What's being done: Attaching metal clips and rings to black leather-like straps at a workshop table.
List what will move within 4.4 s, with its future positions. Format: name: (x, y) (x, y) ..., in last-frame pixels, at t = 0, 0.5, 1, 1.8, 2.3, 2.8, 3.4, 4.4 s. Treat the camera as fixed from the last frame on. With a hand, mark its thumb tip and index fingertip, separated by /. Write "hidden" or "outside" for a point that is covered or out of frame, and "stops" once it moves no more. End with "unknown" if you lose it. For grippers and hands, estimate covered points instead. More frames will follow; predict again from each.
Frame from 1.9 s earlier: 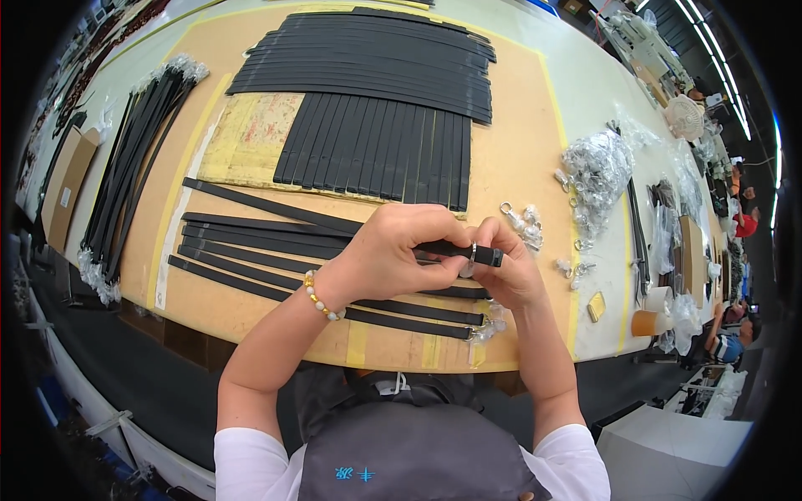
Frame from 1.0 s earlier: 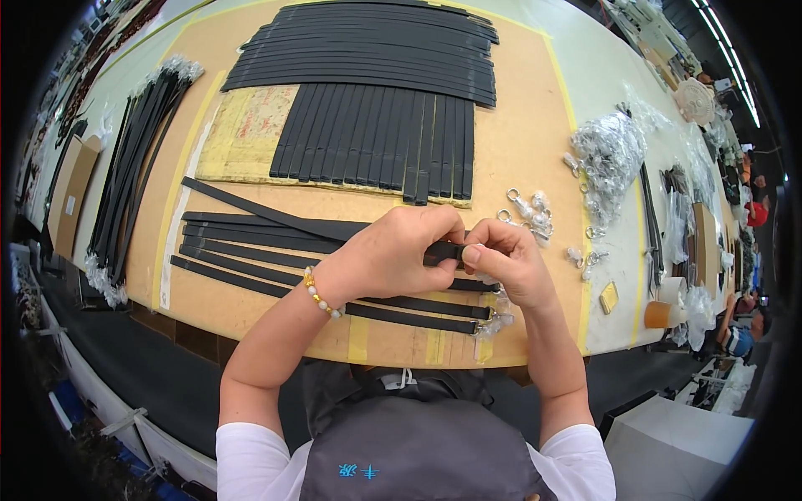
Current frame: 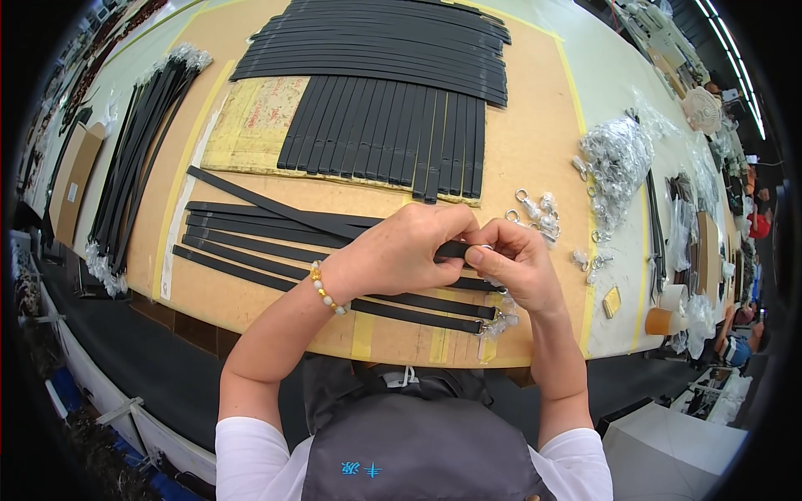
black strap: (332, 225) (335, 221) (329, 211) (336, 212) (338, 217) (335, 220) (302, 310) hidden
metal clip in plastic wrap: (489, 248) (484, 250) (479, 253) (515, 242) (508, 243) (505, 234) (469, 257) hidden
bundle of black straps with clips: (301, 250) (301, 250) (301, 250) (301, 250) (340, 266) (339, 270) (302, 346) (389, 348)
left hand: (455, 258)/(467, 241) (453, 270)/(480, 241) (447, 249)/(464, 233) (462, 240)/(470, 225) (331, 246)/(339, 219) (335, 258)/(343, 219) (253, 334)/(236, 315) (372, 402)/(384, 392)
right hand: (472, 253)/(474, 254) (468, 260)/(460, 257) (455, 254)/(453, 251) (553, 222)/(557, 210) (541, 263)/(544, 236) (510, 261)/(517, 227) (329, 367)/(313, 301) (365, 402)/(333, 369)

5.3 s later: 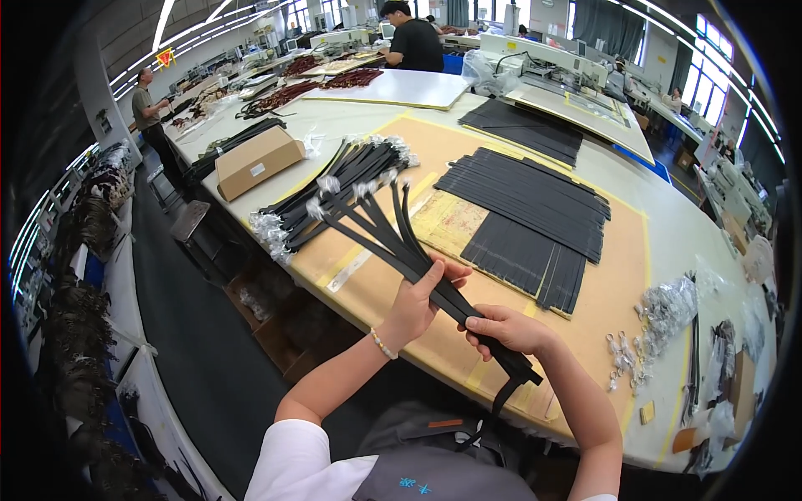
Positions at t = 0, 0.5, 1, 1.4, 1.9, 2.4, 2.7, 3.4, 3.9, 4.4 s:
bundle of black straps with clips: (426, 276) (474, 294) (471, 298) (497, 304) stops
black strap: hidden hidden hidden (511, 321) (511, 321) (520, 311) (525, 306) (524, 305) (514, 309) (513, 313)
metal clip in plastic wrap: hidden hidden hidden (609, 336) (604, 331) (603, 347) (597, 341) (574, 352) stops
left hand: (437, 262)/(443, 260) (477, 344)/(476, 340) (497, 333)/(509, 304) (492, 339)/(505, 306) (558, 361)/(559, 352) (574, 338)/(574, 330) (576, 338)/(579, 328) (573, 344)/(578, 337) (565, 353)/(572, 341) (560, 356)/(564, 342)
right hand: (468, 318)/(466, 332) (511, 315)/(517, 327) (526, 333)/(535, 334) (612, 336)/(617, 334) (607, 333)/(605, 332) (614, 338)/(610, 337) (607, 333)/(601, 332) (590, 344)/(582, 339) (570, 349)/(568, 355) (573, 349)/(572, 356)

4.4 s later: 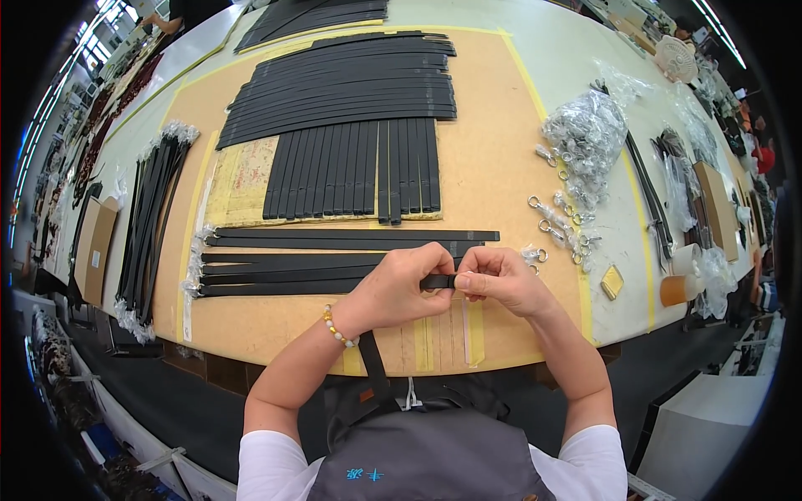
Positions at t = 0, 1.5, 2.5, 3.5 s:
black strap: (333, 287) (329, 285) (342, 305) (342, 305)
metal clip in plastic wrap: (461, 282) (468, 277) (501, 315) (492, 312)
black strap: hidden hidden (341, 277) (361, 283)
left hand: (446, 292)/(443, 272) (449, 294)/(451, 275) (465, 315)/(461, 296) (444, 276)/(448, 260)
right hand: (459, 280)/(465, 285) (457, 282)/(463, 287) (499, 296)/(508, 285) (508, 277)/(510, 267)

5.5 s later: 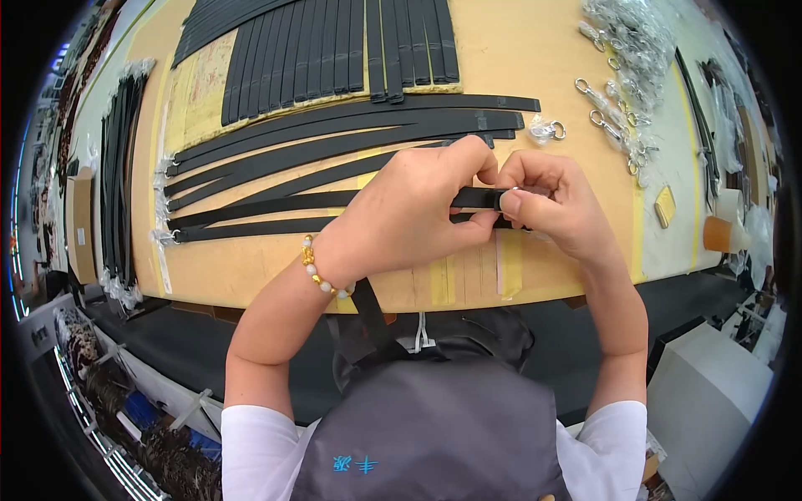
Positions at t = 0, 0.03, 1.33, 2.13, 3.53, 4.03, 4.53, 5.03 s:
black strap: (332, 199) (333, 201) (334, 203) (333, 214) (321, 224) stops
metal clip in plastic wrap: (511, 193) (510, 192) (510, 197) (523, 203) (548, 232) stops
black strap: (332, 174) (332, 174) (332, 174) (332, 174) (323, 191) (325, 194) (339, 194) (345, 197)
metal clip in plastic wrap: hidden hidden hidden hidden (544, 155) (524, 176) (521, 209) (521, 197)
left hand: (484, 208)/(484, 177) (482, 209)/(482, 179) (475, 212)/(479, 191) (477, 210)/(496, 191) (483, 180)/(480, 148) (488, 194)/(485, 162) (492, 213)/(498, 187) (481, 212)/(490, 192)
right hand: (499, 204)/(501, 202) (499, 204)/(501, 202) (493, 206)/(504, 210) (492, 212)/(497, 217) (550, 172)/(551, 146) (537, 189)/(545, 161) (547, 203)/(529, 181) (497, 209)/(499, 200)

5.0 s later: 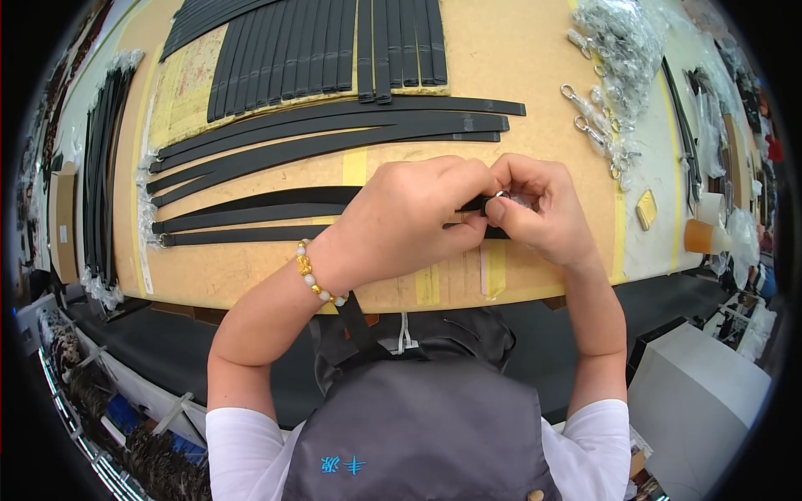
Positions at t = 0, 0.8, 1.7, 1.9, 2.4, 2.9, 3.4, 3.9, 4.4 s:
black strap: (332, 194) (327, 200) (327, 202) (324, 209) (306, 202) stops
black strap: (320, 147) (320, 147) (320, 147) (320, 147) (316, 157) (314, 165) (318, 174) (315, 185) (312, 190)
metal clip in plastic wrap: hidden hidden hidden hidden (532, 106) (523, 120) (505, 179) (499, 191) (494, 182)
left hand: (467, 212)/(478, 193) (466, 209)/(467, 184) (459, 214)/(486, 184) (468, 207)/(488, 188) (456, 146)/(449, 128) (467, 143)/(464, 120) (477, 182)/(480, 159) (474, 204)/(483, 177) (471, 203)/(468, 175)
right hand: (484, 210)/(486, 201) (484, 200)/(489, 201) (483, 205)/(467, 203) (501, 187)/(490, 189) (550, 116)/(551, 105) (525, 147)/(533, 129) (535, 170)/(523, 153) (480, 194)/(484, 191) (482, 186)/(486, 191)

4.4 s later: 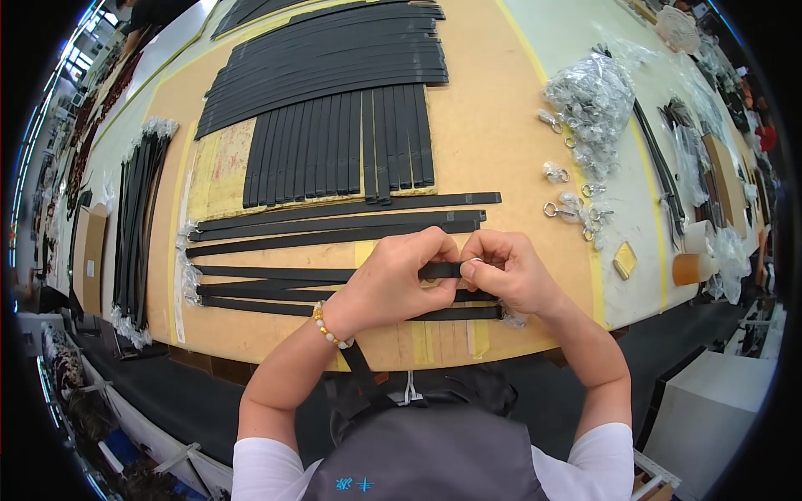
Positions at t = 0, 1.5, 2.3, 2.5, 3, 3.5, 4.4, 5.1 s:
black strap: (332, 274) (331, 266) (332, 310) (328, 316) (346, 315) (315, 308) stops
metal clip in plastic wrap: (479, 262) (482, 266) (459, 260) (452, 264) (472, 262) (491, 260) hidden hidden
black strap: (336, 237) (336, 237) (336, 237) (336, 237) (336, 237) (328, 238) (307, 244) (312, 242)
metal clip in plastic wrap: (560, 212) (560, 212) (560, 212) (560, 212) (560, 212) (551, 215) (468, 214) (456, 241)
left hand: (453, 282)/(449, 262) (451, 287)/(455, 271) (457, 286)/(452, 270) (460, 290)/(447, 289) (462, 303)/(450, 302) (440, 232)/(435, 218) (428, 234)/(424, 212) (434, 245)/(430, 225)
right hand: (462, 268)/(466, 272) (462, 276)/(463, 279) (459, 276)/(470, 277) (455, 284)/(464, 283) (475, 275)/(478, 281) (550, 216)/(547, 204) (476, 203)/(458, 195) (469, 231)/(445, 208)

